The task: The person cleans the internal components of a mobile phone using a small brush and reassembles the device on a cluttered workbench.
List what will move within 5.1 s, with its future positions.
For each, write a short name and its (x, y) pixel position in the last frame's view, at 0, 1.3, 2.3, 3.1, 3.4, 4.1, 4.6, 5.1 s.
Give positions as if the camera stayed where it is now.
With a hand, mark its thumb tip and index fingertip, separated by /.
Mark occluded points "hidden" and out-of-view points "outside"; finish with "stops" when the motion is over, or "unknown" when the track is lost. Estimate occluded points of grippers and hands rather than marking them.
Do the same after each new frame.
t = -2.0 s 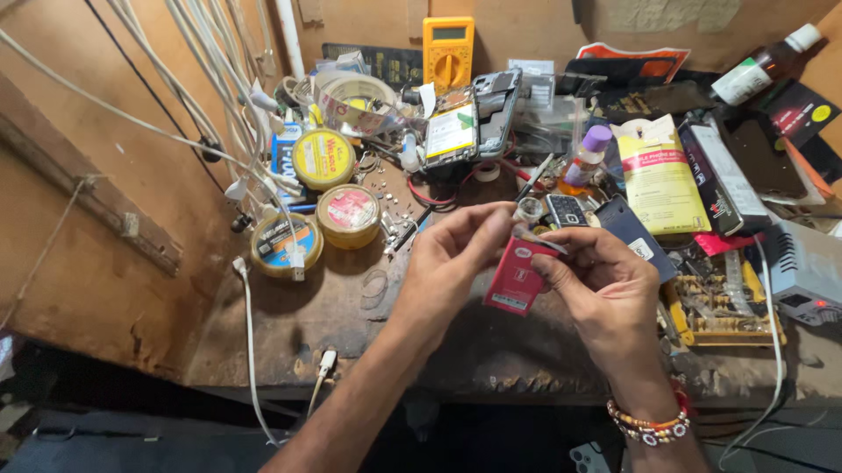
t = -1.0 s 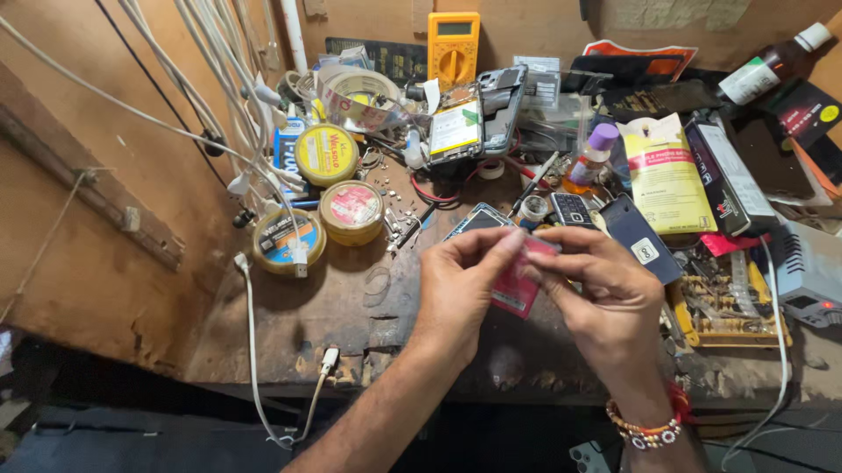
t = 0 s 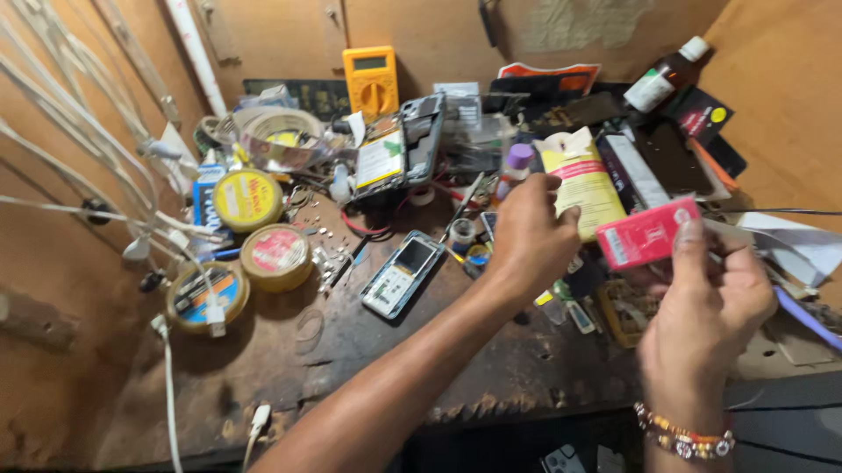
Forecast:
red phone battery: (647, 234) (801, 148) (679, 189) hidden hidden hidden hidden hidden
yellow battery package: (581, 184) (625, 117) (654, 193) (632, 152) (711, 202) (677, 251) (725, 284) hidden
left hand: (574, 206)/(556, 182) (623, 178)/(590, 89) (633, 238)/(633, 166) (662, 215)/(601, 125) (734, 227)/(693, 171) (685, 259)/(675, 223) (734, 291)/(717, 259) unknown
right hand: (696, 223)/(686, 224) (839, 155)/(828, 154) (729, 203)/(737, 183) (654, 274)/(676, 206) (670, 265)/(673, 233) (671, 300)/(667, 275) (643, 348)/(796, 286) unknown

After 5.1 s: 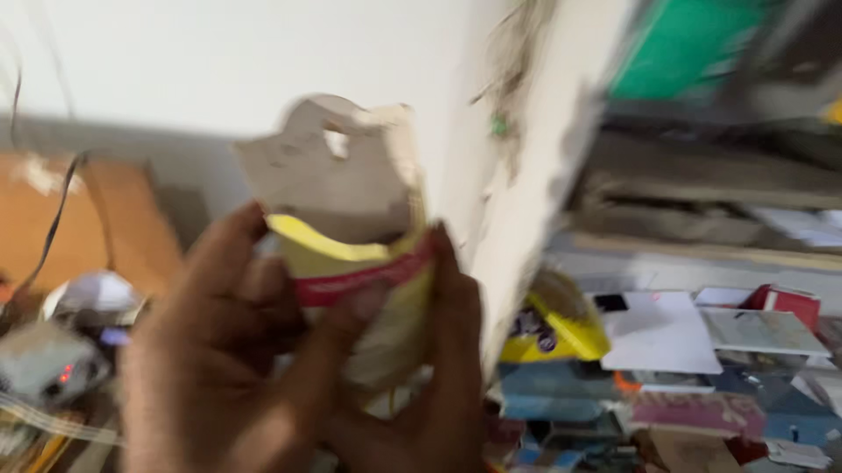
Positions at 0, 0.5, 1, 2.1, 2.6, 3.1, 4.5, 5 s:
yellow battery package: (355, 256) outside outside outside hidden hidden hidden hidden
right hand: (314, 378)/(467, 236) outside outside outside unknown

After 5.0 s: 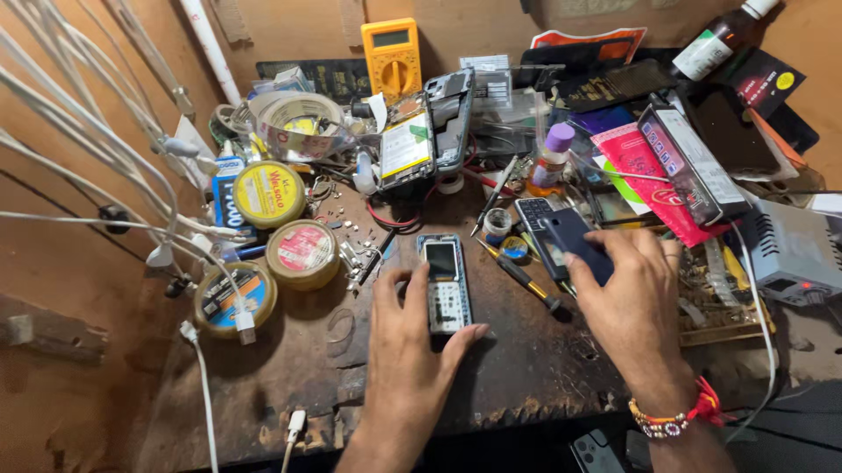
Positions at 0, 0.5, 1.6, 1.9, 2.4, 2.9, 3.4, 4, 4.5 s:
opened phone body with exposed circuit board: (443, 284) (442, 294) (473, 324) stops
black phone front cover with keypad: (541, 233) (531, 252) (590, 252) (553, 314) (449, 300) (453, 296) (450, 316) (461, 314) (471, 312)
dark blue phone back cover: (579, 247) (558, 235) (571, 250) stops
left hand: (478, 330)/(422, 263) (467, 353)/(411, 225) (498, 323)/(489, 259) (508, 309)/(522, 268) (448, 296)/(467, 292) (385, 276)/(387, 250) (401, 241)/(444, 259) (413, 271)/(441, 226) (435, 273)/(453, 236)
right hand: (573, 261)/(592, 239) (531, 281)/(559, 252) (647, 250)/(645, 239) (607, 268)/(584, 256) (454, 345)/(480, 280) (452, 329)/(487, 282) (447, 350)/(484, 293) (406, 316)/(415, 221) (544, 137)/(603, 59)

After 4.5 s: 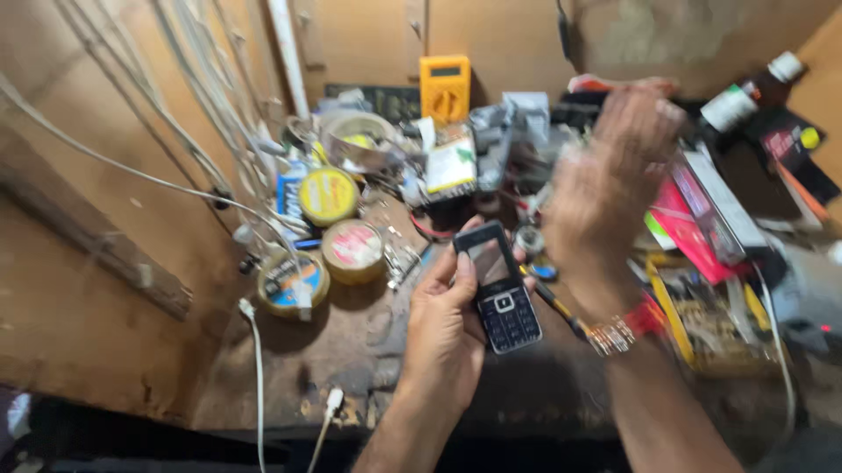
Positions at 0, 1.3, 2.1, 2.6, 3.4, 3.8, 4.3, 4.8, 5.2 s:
black phone front cover with keypad: (497, 288) (469, 271) (461, 269) (457, 279) (465, 288) (440, 279) (439, 284) (482, 292) (479, 286)
left hand: (465, 258)/(483, 229) (443, 224)/(477, 208) (432, 222)/(464, 204) (424, 227)/(469, 218) (460, 268)/(464, 242) (437, 246)/(439, 239) (414, 259)/(415, 227) (395, 272)/(396, 239) (437, 281)/(425, 246)
right hand: (572, 147)/(629, 87) (708, 238)/(714, 236) (647, 278)/(642, 267) (572, 263)/(576, 260) (509, 273)/(508, 269) (638, 273)/(639, 270) (432, 304)/(457, 246) (467, 306)/(500, 260) (462, 308)/(505, 266)

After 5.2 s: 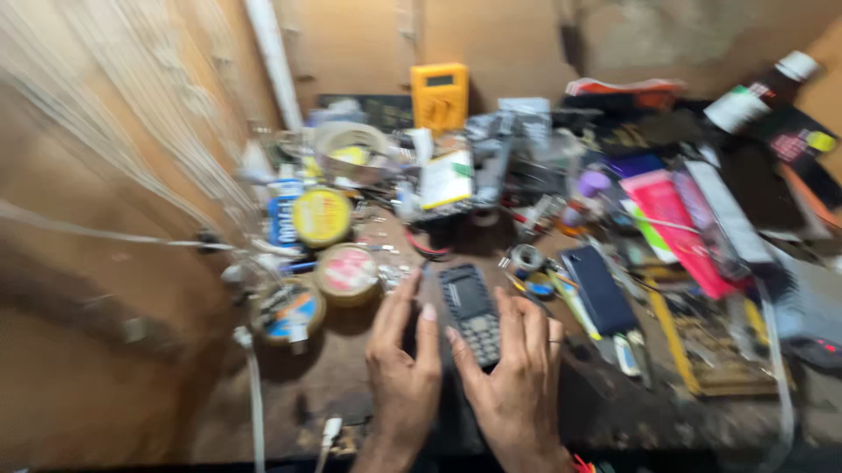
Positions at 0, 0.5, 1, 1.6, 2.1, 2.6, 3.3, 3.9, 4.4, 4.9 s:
black phone front cover with keypad: (471, 313) (474, 316) (478, 312) (478, 315) (474, 312) (468, 313) (451, 311) (444, 291) (429, 299) (426, 293)
dark blue phone back cover: (599, 289) (599, 289) (599, 289) (599, 289) (611, 287) (561, 299) stops
green and white toothbrush: (625, 355) (625, 355) (625, 355) (625, 348) (700, 322) (679, 286) (520, 279) (492, 278) (499, 287) (420, 317)
slim metal hand tool: (641, 359) (641, 359) (640, 326) hidden hidden hidden hidden hidden hidden hidden
left hand: (425, 309)/(413, 270) (477, 328)/(451, 265) (477, 325)/(459, 273) (474, 326)/(460, 280) (470, 322)/(456, 278) (480, 325)/(443, 265) (493, 364)/(397, 253) (468, 339)/(384, 244) (419, 300)/(413, 264) (421, 305)/(407, 255)
right hand: (452, 337)/(499, 292) (647, 342)/(653, 337) (645, 338)/(655, 323) (610, 343)/(630, 347) (717, 327)/(730, 319) (730, 367)/(712, 334) (546, 302)/(513, 306) (479, 310)/(470, 309) (507, 304)/(500, 291) (444, 338)/(423, 296)

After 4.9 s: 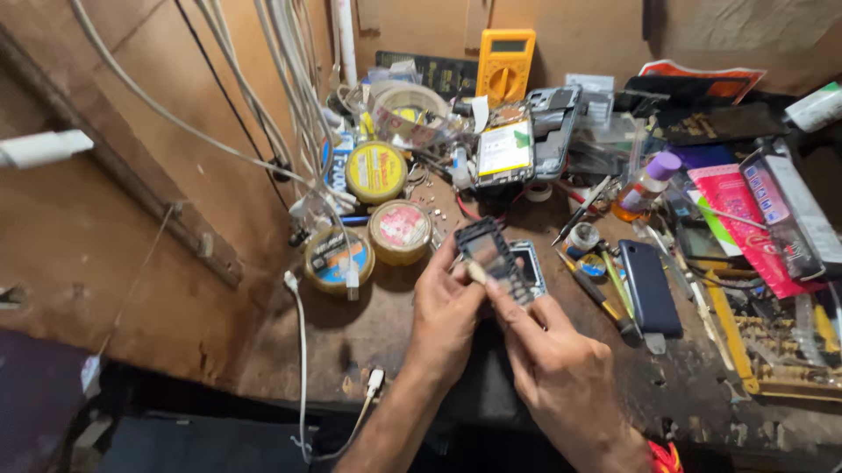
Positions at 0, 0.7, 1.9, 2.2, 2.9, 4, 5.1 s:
black phone front cover with keypad: (493, 265) (490, 285) (487, 264) (489, 276) (477, 260) (480, 278) (493, 276)
green and white toothbrush: (493, 289) (507, 260) (483, 262) (516, 295) (519, 299) (496, 264) (515, 292)
left hand: (489, 277)/(474, 225) (491, 284)/(485, 237) (482, 279)/(466, 228) (474, 271)/(458, 217) (460, 252)/(465, 220) (459, 253)/(486, 235) (460, 250)/(491, 234)
right hand: (516, 313)/(499, 268) (513, 284)/(507, 242) (500, 289)/(496, 247) (528, 327)/(523, 281) (532, 337)/(534, 294) (495, 292)/(494, 253) (538, 317)/(518, 272)

